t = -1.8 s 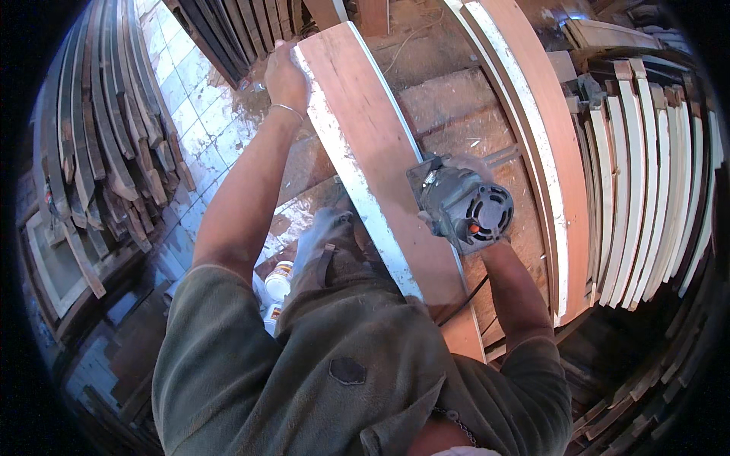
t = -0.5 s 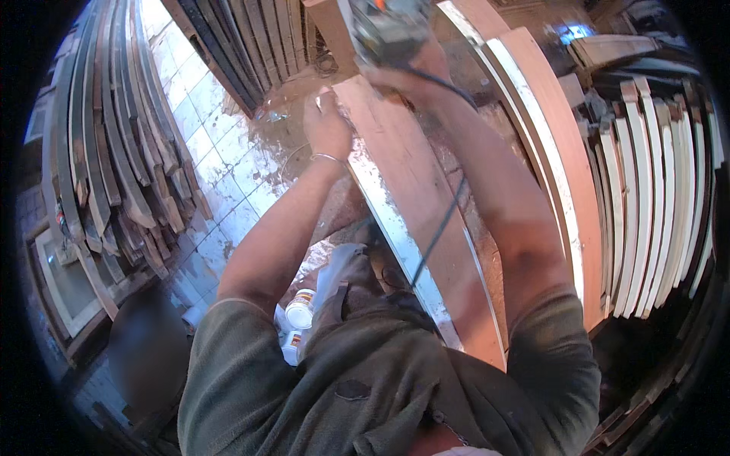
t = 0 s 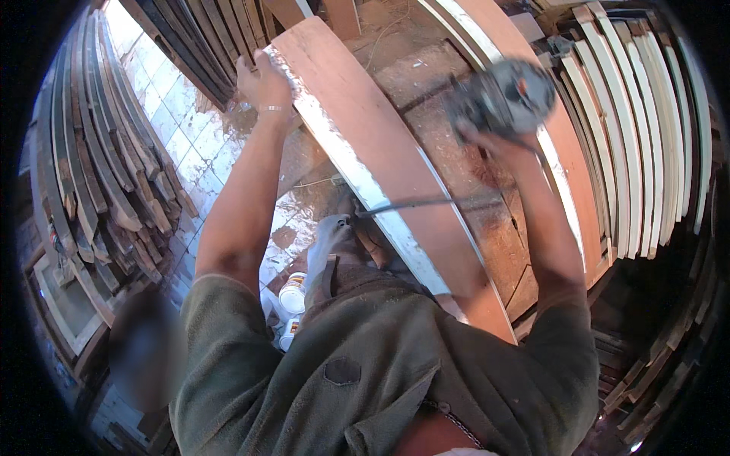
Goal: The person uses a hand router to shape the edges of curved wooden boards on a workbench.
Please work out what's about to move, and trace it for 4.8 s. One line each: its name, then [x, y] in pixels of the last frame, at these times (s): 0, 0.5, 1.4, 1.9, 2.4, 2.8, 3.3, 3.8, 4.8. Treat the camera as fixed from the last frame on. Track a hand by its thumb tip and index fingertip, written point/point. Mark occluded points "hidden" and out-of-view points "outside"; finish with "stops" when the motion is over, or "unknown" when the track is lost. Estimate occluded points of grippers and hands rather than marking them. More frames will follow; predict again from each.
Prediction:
grey corded hand router: [504, 100] [525, 239] [481, 228] [397, 85] [537, 195] [524, 311] [521, 331] [506, 306] [573, 293]
curved wooden board with white edge: [374, 160] [412, 218] [382, 172] [382, 169] [385, 191] [385, 191] [404, 225] [418, 233] [503, 330]
left hand: [263, 56]/[249, 60] [415, 271]/[392, 245] [320, 152]/[328, 140] [334, 155]/[326, 142] [430, 312]/[419, 317] [430, 315]/[421, 307] [379, 209]/[365, 188] [381, 225]/[370, 202] [441, 339]/[434, 339]
right hand: [459, 124]/[470, 108] [488, 261]/[498, 227] [458, 244]/[457, 212] [381, 131]/[392, 71] [493, 228]/[510, 187] [500, 323]/[509, 297] [499, 337]/[524, 316] [487, 307]/[495, 290] [550, 307]/[571, 274]

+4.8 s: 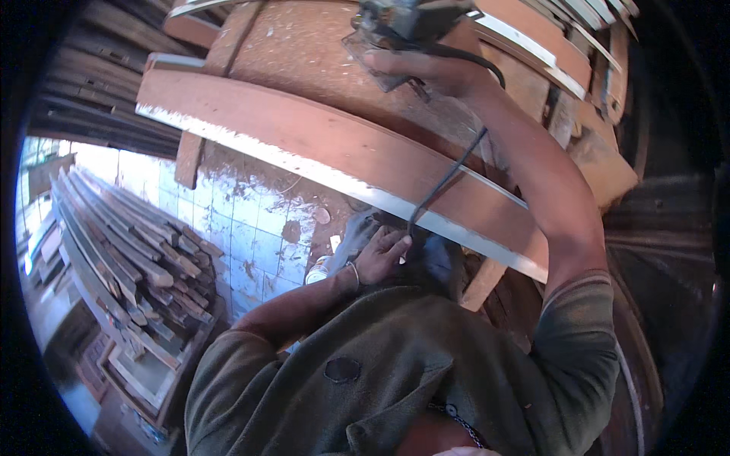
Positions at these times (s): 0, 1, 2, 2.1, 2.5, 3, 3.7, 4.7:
grey corded hand router: [408, 23] [568, 213] [484, 180] [435, 158] [529, 106] [609, 197] [577, 243] [468, 183]
curved wooden board with white edge: [336, 148] [425, 195] [391, 176] [382, 183] [369, 171] [423, 190] [378, 182] [363, 175]
left hand: [408, 240]/[411, 247] [303, 170]/[301, 161] [308, 166]/[291, 174] [305, 167]/[291, 172] [454, 240]/[464, 181] [398, 220]/[437, 157] [285, 150]/[271, 157] [281, 155]/[284, 153]
right hand: [375, 64]/[369, 11] [549, 242]/[546, 206] [482, 217]/[461, 158] [443, 196]/[425, 130] [510, 151]/[501, 102] [577, 223]/[583, 190] [568, 237]/[565, 218] [475, 203]/[464, 147]

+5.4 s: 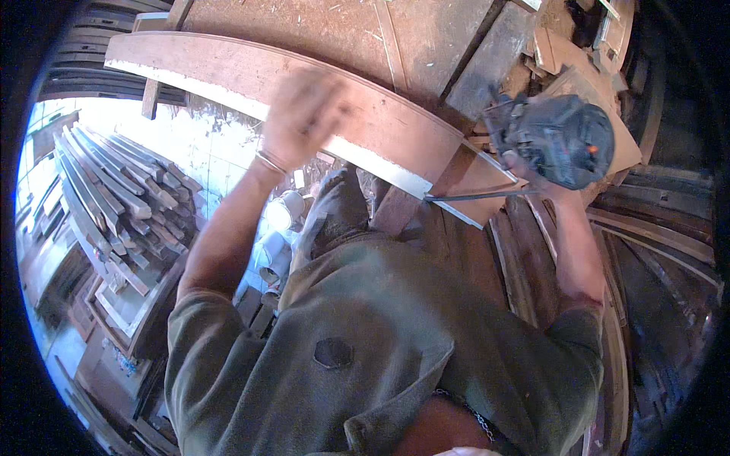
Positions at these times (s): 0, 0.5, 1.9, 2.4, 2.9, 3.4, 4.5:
grey corded hand router: [559, 140] [579, 149] [578, 147] [575, 147] [580, 143] [546, 154] [504, 178]
left hand: [336, 106]/[335, 79] [396, 168]/[394, 149] [419, 164]/[389, 105] [411, 165]/[380, 110] [470, 247]/[484, 185] [456, 271]/[461, 246] [382, 170]/[373, 204]
right hand: [514, 157]/[528, 109] [526, 154]/[542, 126] [523, 160]/[552, 117] [521, 160]/[549, 119] [522, 152]/[542, 119] [510, 158]/[518, 116] [481, 163]/[484, 133]

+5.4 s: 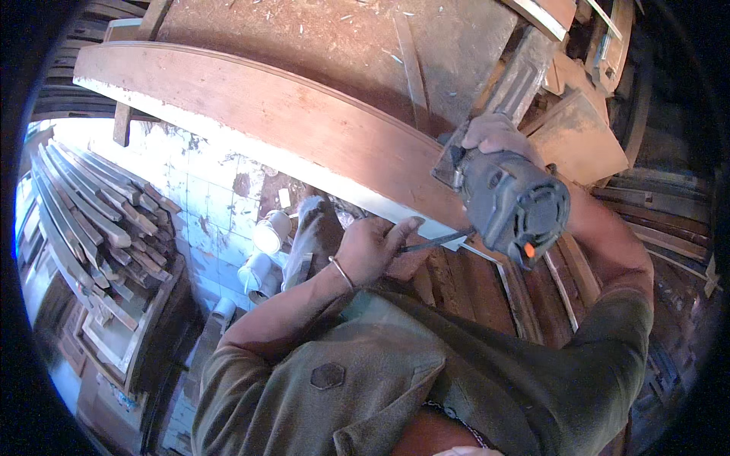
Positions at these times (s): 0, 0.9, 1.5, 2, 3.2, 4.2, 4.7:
grey corded hand router: [511, 199] [398, 144] [295, 88] [202, 48] [145, 35] [118, 27] [98, 29]
curved wooden board with white edge: [279, 120] [255, 117] [224, 96] [193, 81] [175, 70] [146, 59] [152, 49]
left hand: [414, 223]/[404, 239] [126, 91]/[145, 81] [128, 104]/[146, 91] [133, 98]/[146, 92] [90, 74]/[101, 70] [103, 66]/[100, 77] [110, 64]/[110, 77]
right hand: [485, 192]/[487, 152] [374, 139]/[373, 96] [281, 90]/[275, 51] [199, 64]/[189, 31] [148, 52]/[145, 23] [114, 55]/[112, 45] [99, 50]/[94, 42]

